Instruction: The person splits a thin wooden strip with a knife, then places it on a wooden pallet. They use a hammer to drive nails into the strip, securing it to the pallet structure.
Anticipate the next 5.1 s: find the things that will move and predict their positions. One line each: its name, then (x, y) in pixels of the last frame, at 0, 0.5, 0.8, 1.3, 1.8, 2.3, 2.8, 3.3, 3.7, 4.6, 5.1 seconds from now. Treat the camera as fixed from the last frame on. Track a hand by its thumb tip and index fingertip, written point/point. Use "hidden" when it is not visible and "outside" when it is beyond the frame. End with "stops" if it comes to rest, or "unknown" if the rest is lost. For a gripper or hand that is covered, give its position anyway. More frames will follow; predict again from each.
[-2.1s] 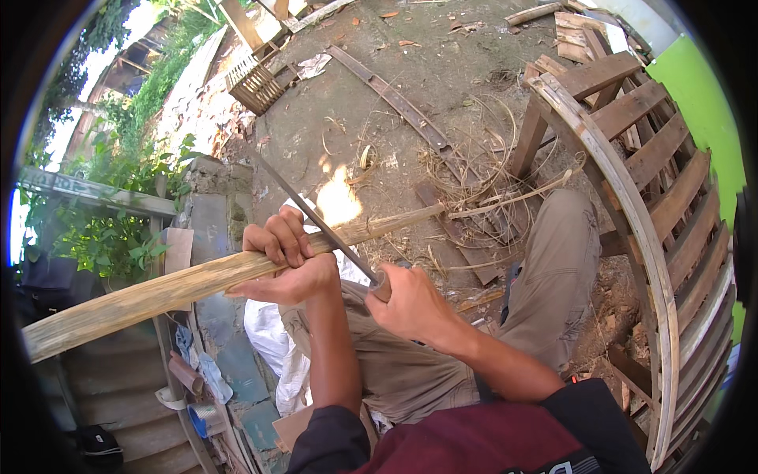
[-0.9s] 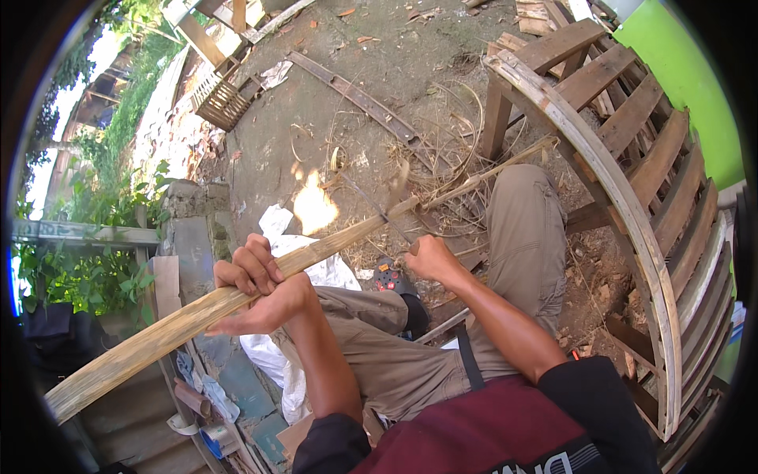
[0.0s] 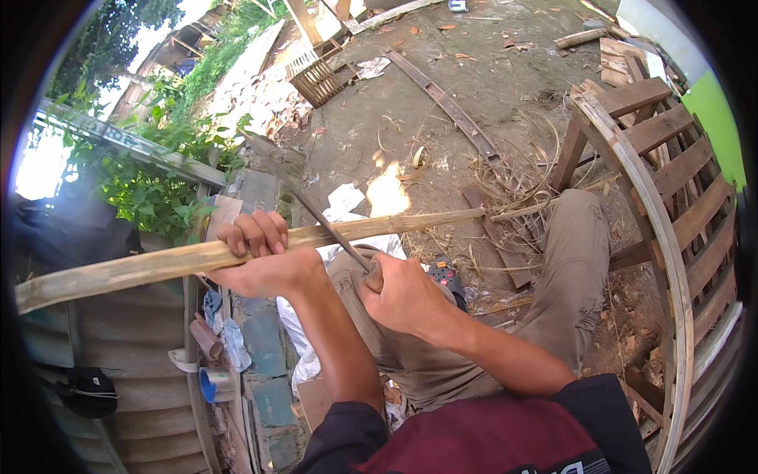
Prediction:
long bamboo strip: (296, 238) (320, 320) (329, 339) (333, 339) (314, 331) (246, 168) (268, 8) (357, 33) (357, 34) (349, 107) (341, 143)
long knife with wooden handle: (336, 236) (382, 268) (411, 280) (424, 277) (354, 289) (428, 207) (363, 70) (465, 163) (504, 248) (411, 164) (403, 173)
left hand: (186, 272)/(238, 250) (248, 335)/(281, 339) (261, 354)/(295, 358) (264, 360)/(292, 364) (244, 351)/(277, 350) (171, 177)/(215, 142) outside unknown
right hand: (376, 283)/(387, 279) (407, 329)/(422, 321) (420, 330)/(430, 318) (435, 320)/(442, 312) (411, 336)/(420, 324) (437, 255)/(453, 257) (386, 157)/(415, 159) (467, 193)/(478, 205) (493, 235)/(503, 240) (404, 197)/(420, 200) (405, 228)/(415, 224)

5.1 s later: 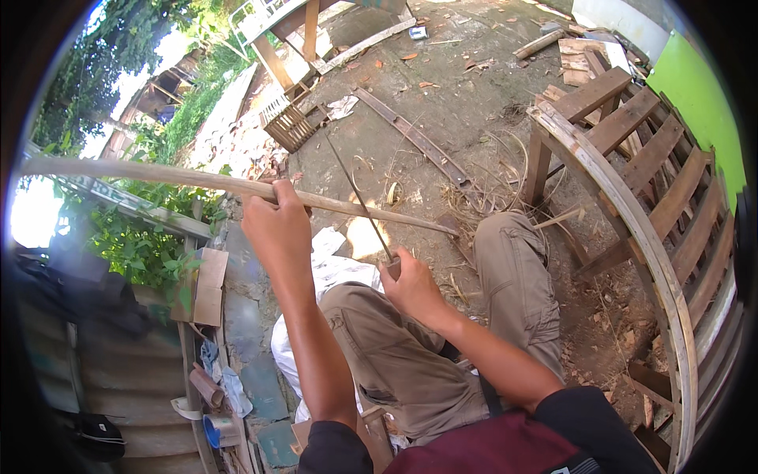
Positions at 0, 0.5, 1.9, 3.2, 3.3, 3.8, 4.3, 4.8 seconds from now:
long bamboo strip: (302, 198) (289, 225) (292, 269) (307, 245) (304, 234) (309, 190) (317, 167) (315, 170)
long knife with wooden handle: (368, 216) (329, 232) (334, 276) (433, 245) (405, 244) (460, 261) (466, 267) (467, 271)
left hand: (276, 180)/(285, 193) (266, 213)/(274, 213) (258, 262)/(263, 260) (219, 268)/(262, 245) (213, 260)/(258, 232) (212, 186)/(258, 173) (220, 151)/(271, 148) (225, 153)/(269, 149)
right hand: (375, 269)/(385, 263) (362, 288)/(375, 277) (371, 317)/(382, 305) (434, 276)/(444, 276) (420, 278)/(429, 278) (453, 285)/(459, 289) (460, 295)/(467, 292) (461, 298)/(467, 299)

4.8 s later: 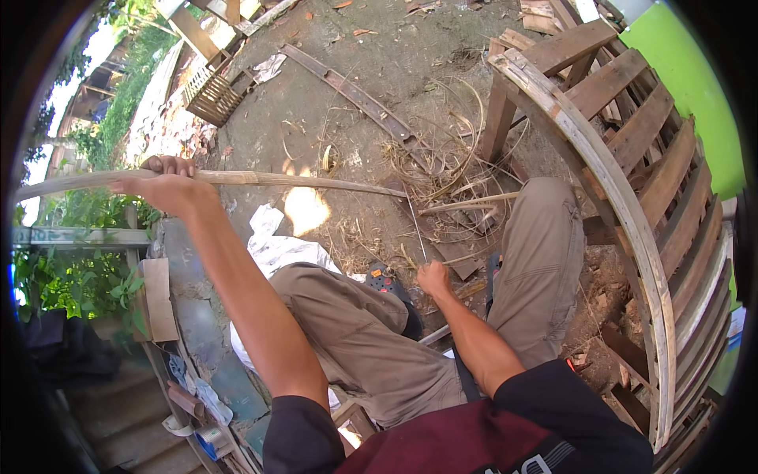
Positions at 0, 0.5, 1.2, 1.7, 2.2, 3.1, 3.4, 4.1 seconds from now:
long bamboo strip: (213, 177) (154, 206) hidden hidden (673, 219) (668, 299) (665, 277) (647, 243)
long knife with wooden handle: (419, 237) (424, 230) (550, 340) stops
left hand: (109, 195)/(156, 168) (104, 225)/(117, 188) unknown
right hand: (416, 269)/(424, 268) (429, 261)/(447, 251) (473, 206)/(485, 197) (695, 262)/(705, 248) (675, 414)/(682, 415) (672, 408)/(681, 408) (670, 418)/(666, 426) (671, 422)/(672, 426)

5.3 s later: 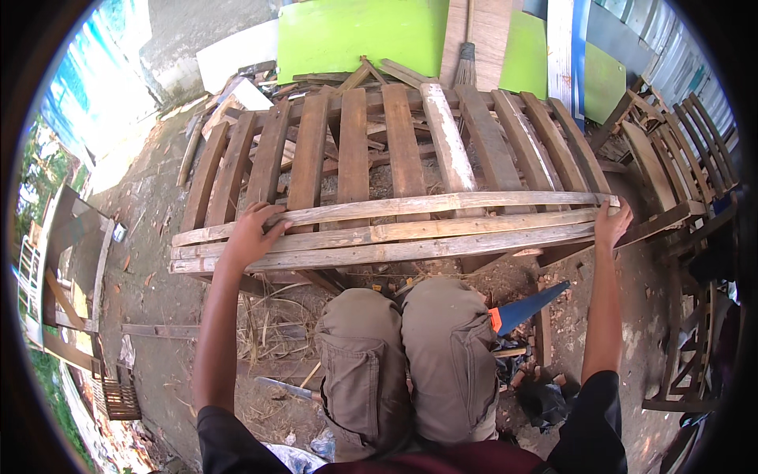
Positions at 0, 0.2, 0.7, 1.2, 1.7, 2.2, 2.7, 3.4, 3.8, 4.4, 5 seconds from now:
long bamboo strip: (403, 205) (375, 175) (285, 64) (319, 76) (334, 182) (358, 205) (392, 216) (439, 210) (442, 209) (384, 212) (390, 214)
left hand: (287, 223)/(282, 210) (273, 196)/(263, 186) (279, 76)/(270, 91) (290, 57)/(304, 61) (182, 252)/(192, 257) (172, 216)/(162, 221) (185, 228)/(178, 235) (293, 227)/(294, 214) (323, 225)/(324, 211) (372, 224)/(373, 208) (297, 213)/(292, 197)
right hand: (607, 199)/(621, 197) (584, 198)/(601, 193) (461, 141)/(465, 134) (396, 147)/(412, 153) (526, 178)/(543, 191) (562, 183)/(562, 175) (530, 209)/(532, 196) (527, 211)/(528, 196) (545, 209)/(546, 193) (557, 207)/(557, 192) (562, 209)/(561, 190)

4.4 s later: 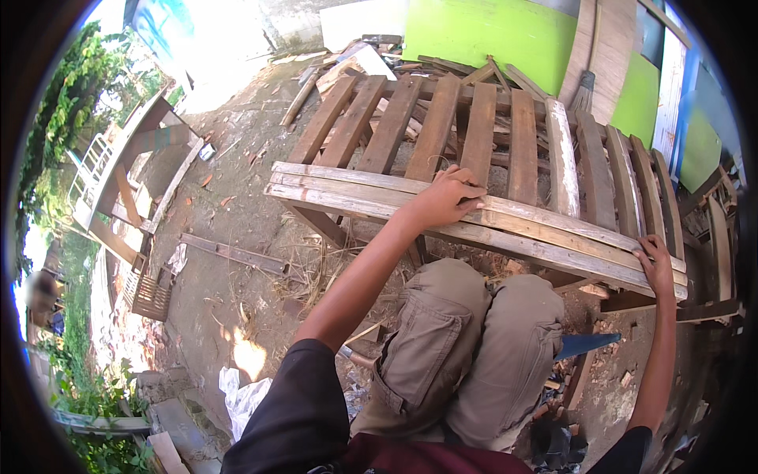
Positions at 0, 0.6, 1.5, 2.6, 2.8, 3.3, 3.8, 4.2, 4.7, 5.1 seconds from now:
long bamboo strip: (491, 204) (498, 206) (483, 202) (551, 224) (545, 222) (563, 232) (539, 220) (531, 221) stops
left hand: (481, 209)/(485, 196) (415, 176)/(413, 161) (327, 169)/(316, 162) (405, 181)/(399, 154) (475, 205)/(480, 173) (531, 234)/(543, 213) (520, 238)/(516, 196) (520, 269)/(519, 202) stops
right hand: (637, 254)/(640, 240) (640, 257)/(645, 239) (628, 252)/(632, 238) (681, 266)/(694, 277) (676, 264)/(683, 273) (676, 269)/(678, 274) (628, 233)/(639, 223) (558, 266)/(587, 228) (552, 276)/(587, 232) (537, 276)/(571, 222)

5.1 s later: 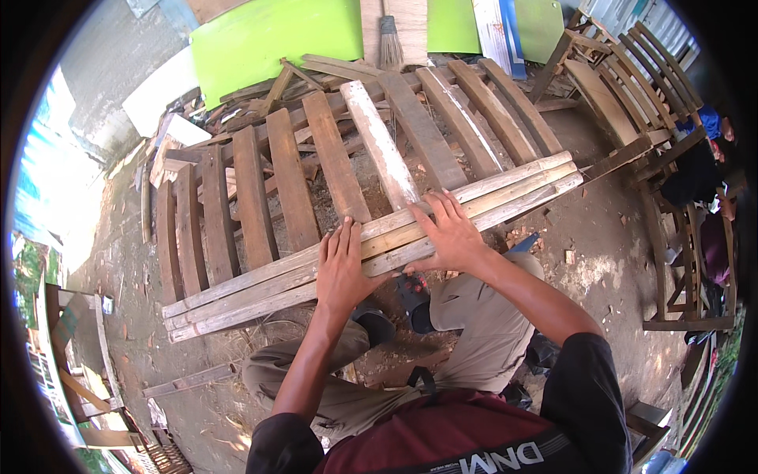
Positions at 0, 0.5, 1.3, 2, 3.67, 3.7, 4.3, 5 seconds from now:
long bamboo strip: (379, 226) (370, 235) (360, 233) (344, 242) (311, 258) (310, 259) (370, 226) (403, 221)
left hand: (391, 275)/(357, 224) (394, 278)/(358, 226) (366, 255)/(335, 223) (373, 279)/(328, 236) (227, 301)/(216, 289) (226, 301)/(215, 289) (219, 297)/(207, 286) (401, 261)/(398, 232)
right hand: (413, 268)/(418, 200) (414, 273)/(419, 204) (401, 244)/(404, 201) (412, 266)/(395, 209) (384, 246)/(380, 217) (384, 247)/(380, 218) (367, 251)/(369, 217) (542, 241)/(537, 234)

